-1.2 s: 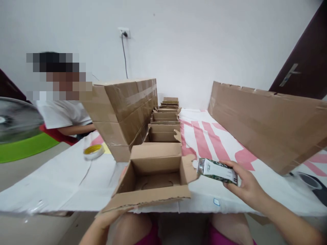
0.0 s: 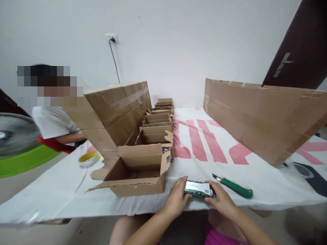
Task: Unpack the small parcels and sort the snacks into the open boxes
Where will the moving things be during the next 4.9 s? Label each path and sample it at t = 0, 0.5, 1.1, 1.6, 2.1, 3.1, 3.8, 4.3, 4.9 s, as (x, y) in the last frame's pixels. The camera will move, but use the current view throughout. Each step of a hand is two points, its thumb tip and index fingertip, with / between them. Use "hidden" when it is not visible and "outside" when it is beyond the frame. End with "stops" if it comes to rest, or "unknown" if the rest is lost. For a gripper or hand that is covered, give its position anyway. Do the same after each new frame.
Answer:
green and white snack pouch: (198, 189) (197, 138) (197, 187) (153, 211) (142, 199) (152, 197) stops
left hand: (188, 195)/(188, 176) (192, 142)/(184, 132) (190, 198)/(189, 180) (142, 220)/(147, 200) (134, 208)/(135, 192) (149, 205)/(145, 192) (157, 205)/(157, 196) (157, 206)/(157, 196) (177, 213)/(182, 209)
right hand: (208, 197)/(205, 182) (203, 140)/(201, 134) (204, 194)/(201, 178) (190, 200)/(187, 193) (190, 199)/(188, 197) (191, 200)/(188, 195) (172, 167)/(173, 167) (172, 167)/(173, 167) (188, 175)/(184, 171)

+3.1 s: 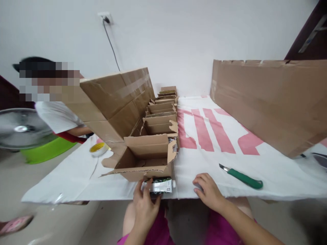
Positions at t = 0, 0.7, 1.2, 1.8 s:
left hand: (156, 192)/(152, 180) (164, 192)/(163, 184) (164, 193)/(164, 184) (183, 201)/(189, 197)
right hand: (197, 188)/(194, 184) (177, 157)/(179, 156) (178, 157)/(179, 157) (193, 165)/(190, 161)

